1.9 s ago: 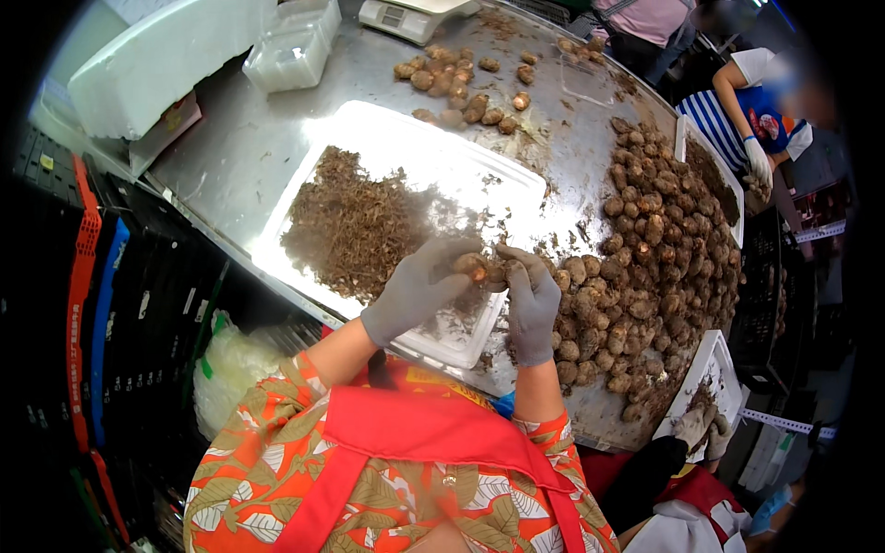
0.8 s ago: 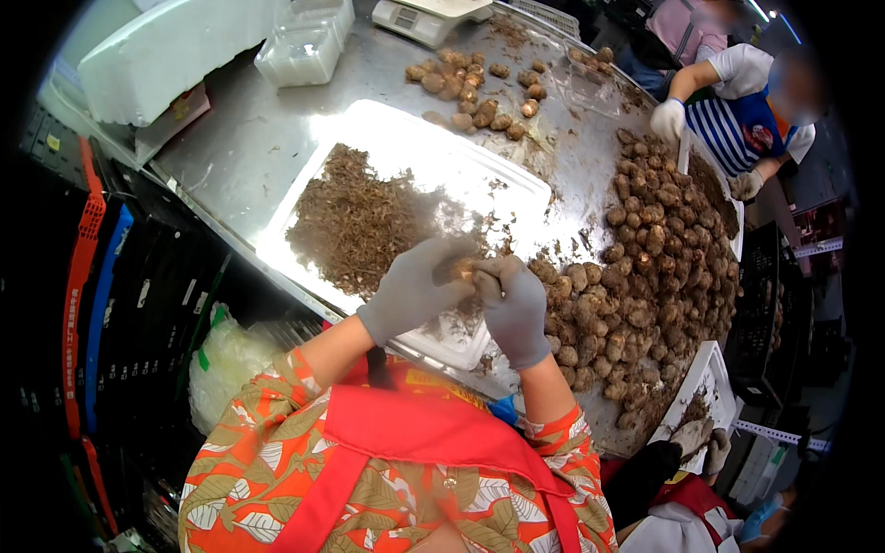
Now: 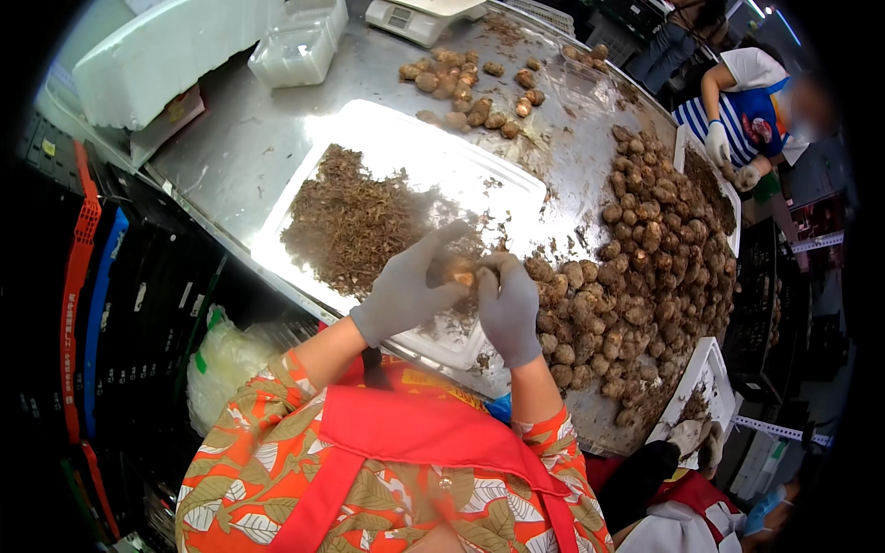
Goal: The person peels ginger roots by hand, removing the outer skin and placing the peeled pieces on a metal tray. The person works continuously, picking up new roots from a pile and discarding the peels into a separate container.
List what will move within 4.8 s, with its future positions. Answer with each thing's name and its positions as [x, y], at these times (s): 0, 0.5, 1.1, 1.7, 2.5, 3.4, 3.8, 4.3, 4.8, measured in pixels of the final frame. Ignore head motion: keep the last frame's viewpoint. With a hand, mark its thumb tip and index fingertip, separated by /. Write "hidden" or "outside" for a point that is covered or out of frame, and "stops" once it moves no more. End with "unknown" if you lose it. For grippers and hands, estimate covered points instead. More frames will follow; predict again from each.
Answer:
left hand: [465, 292]/[459, 232] [463, 294]/[457, 228] [461, 291]/[459, 224] [461, 298]/[461, 226] [465, 288]/[463, 232] [472, 284]/[464, 250] [471, 282]/[459, 248] [469, 276]/[459, 243] [468, 285]/[457, 251]
right hand: [484, 272]/[482, 266] [479, 280]/[478, 271] [494, 271]/[487, 272] [481, 268]/[479, 273] [508, 257]/[506, 264] [483, 279]/[486, 259] [492, 267]/[490, 256] [500, 265]/[498, 259] [480, 276]/[479, 266]

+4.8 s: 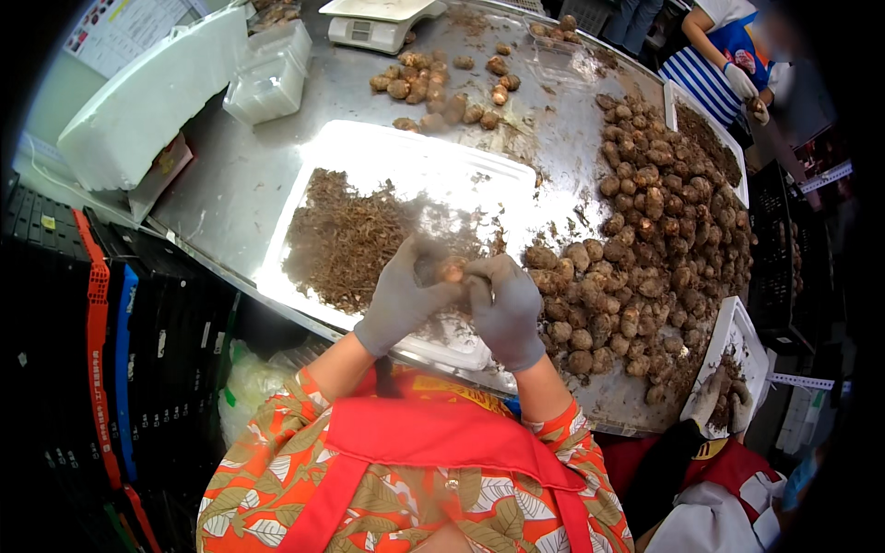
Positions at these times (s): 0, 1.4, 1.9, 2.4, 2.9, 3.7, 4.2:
small brown root: [448, 271] [454, 277] [460, 272] [458, 238] hidden hidden hidden
left hand: [461, 288]/[447, 254] [462, 277]/[464, 265] [440, 256]/[472, 250] [445, 211]/[463, 229] [436, 158]/[449, 173] [451, 256]/[460, 263] [473, 283]/[472, 287]
right hand: [473, 276]/[471, 267] [483, 263]/[479, 264] [492, 274]/[493, 278] [515, 271]/[513, 269] [543, 280]/[547, 288] [577, 272]/[565, 253] [563, 286]/[570, 259]

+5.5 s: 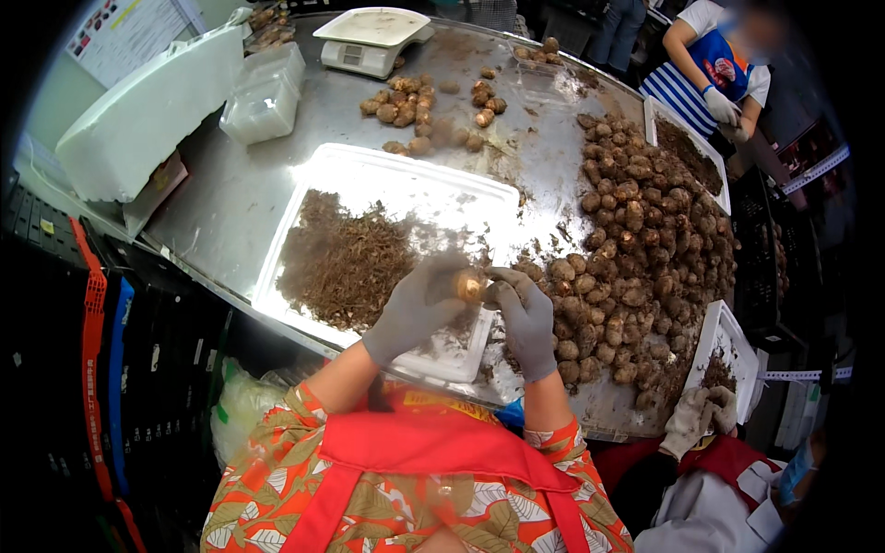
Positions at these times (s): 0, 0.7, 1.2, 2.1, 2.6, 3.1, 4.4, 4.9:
round brown root: [470, 286] [465, 285] [458, 290] [457, 293] [444, 282] [444, 282] [439, 263] [446, 268]
left hand: [462, 306]/[460, 259] [461, 303]/[459, 252] [457, 302]/[451, 248] [456, 310]/[458, 259] [441, 281]/[450, 255] [447, 289]/[449, 258] [428, 261]/[445, 252] [427, 258]/[454, 260]
right hand: [500, 284]/[490, 276] [481, 292]/[477, 276] [500, 277]/[497, 286] [499, 263]/[496, 269] [507, 276]/[502, 276] [463, 293]/[466, 272] [474, 287]/[469, 286] [470, 270]/[464, 250]

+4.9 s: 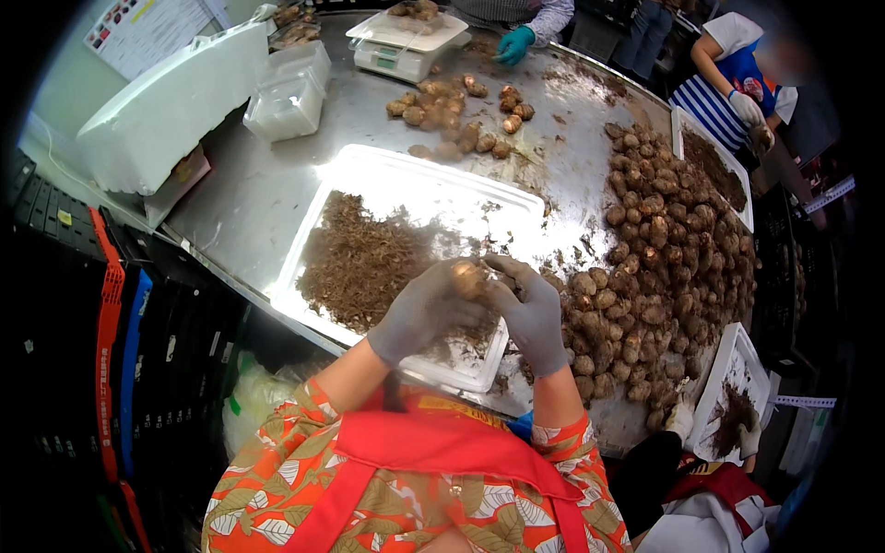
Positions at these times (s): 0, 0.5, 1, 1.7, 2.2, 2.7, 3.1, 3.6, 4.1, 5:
round brown root: [469, 279] [462, 270] [456, 140] hidden hidden hidden hidden hidden hidden hidden
elongated brown root: hidden hidden hidden hidden hidden [549, 301] [546, 301] [516, 303] [511, 306] [517, 337]
white foam tray of peelings: [411, 260] [411, 260] [411, 260] [411, 260] [411, 260] [411, 260] [420, 268] [432, 249] [432, 252] [418, 262]
left hand: [450, 268]/[478, 270] [445, 257]/[470, 269] [442, 138]/[464, 144] [455, 269]/[459, 291] [446, 306]/[448, 328] [406, 261]/[415, 260] [410, 172]/[398, 159] [360, 160]/[352, 143] [361, 169]/[351, 151] [504, 356]/[522, 305]
right hand: [493, 283]/[488, 262] [501, 309]/[494, 307] [513, 322]/[507, 313] [581, 303]/[595, 300] [573, 294]/[581, 285] [548, 314]/[561, 291] [542, 315]/[557, 286] [513, 316]/[531, 300] [508, 317]/[528, 300] [546, 333]/[531, 312]

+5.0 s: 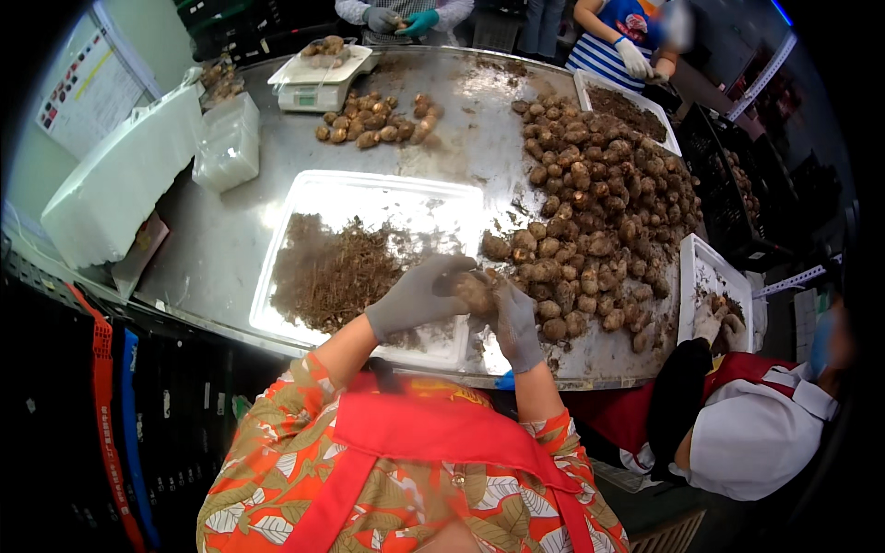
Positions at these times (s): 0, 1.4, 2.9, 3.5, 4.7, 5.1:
elongated brown root: [473, 292] [467, 280] [461, 286] [415, 259] [419, 258] [417, 245]
left hand: [465, 308]/[468, 262] [472, 301]/[477, 263] [465, 303]/[475, 266] [419, 275]/[416, 229] [418, 253]/[425, 235] [417, 256]/[410, 215]
right hand: [497, 280]/[479, 269] [492, 280]/[488, 271] [491, 286]/[489, 285] [431, 303]/[425, 300] [436, 279]/[442, 264] [446, 272]/[443, 255]

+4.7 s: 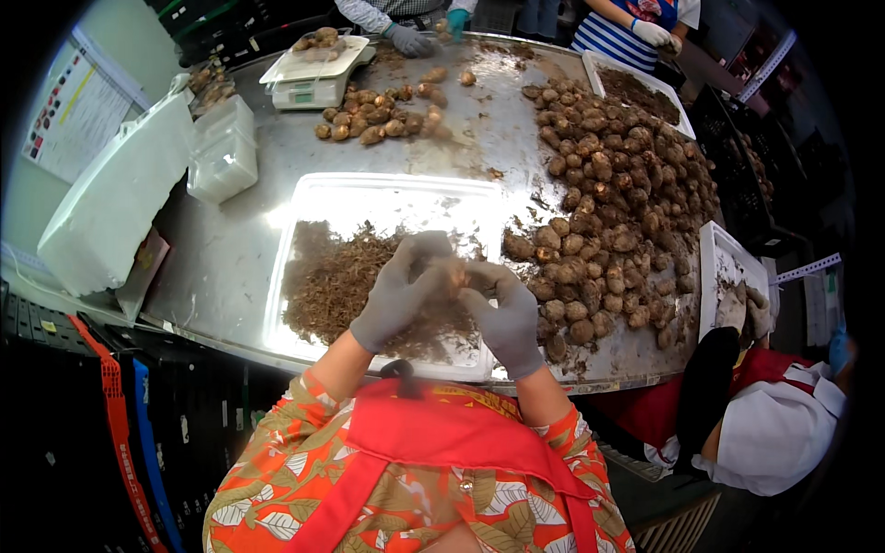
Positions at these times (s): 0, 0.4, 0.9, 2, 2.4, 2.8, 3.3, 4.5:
left hand: [443, 268]/[447, 245] [442, 272]/[430, 225] [456, 290]/[444, 250] [455, 287]/[447, 253] [453, 287]/[445, 248] [461, 300]/[457, 267] [445, 270]/[450, 261] [447, 312]/[444, 235]
right hand: [463, 295]/[469, 278] [472, 285]/[468, 265] [481, 276]/[478, 263] [475, 269]/[476, 265] [479, 272]/[475, 266] [478, 273]/[475, 268] [449, 301]/[457, 256] [472, 270]/[468, 271]

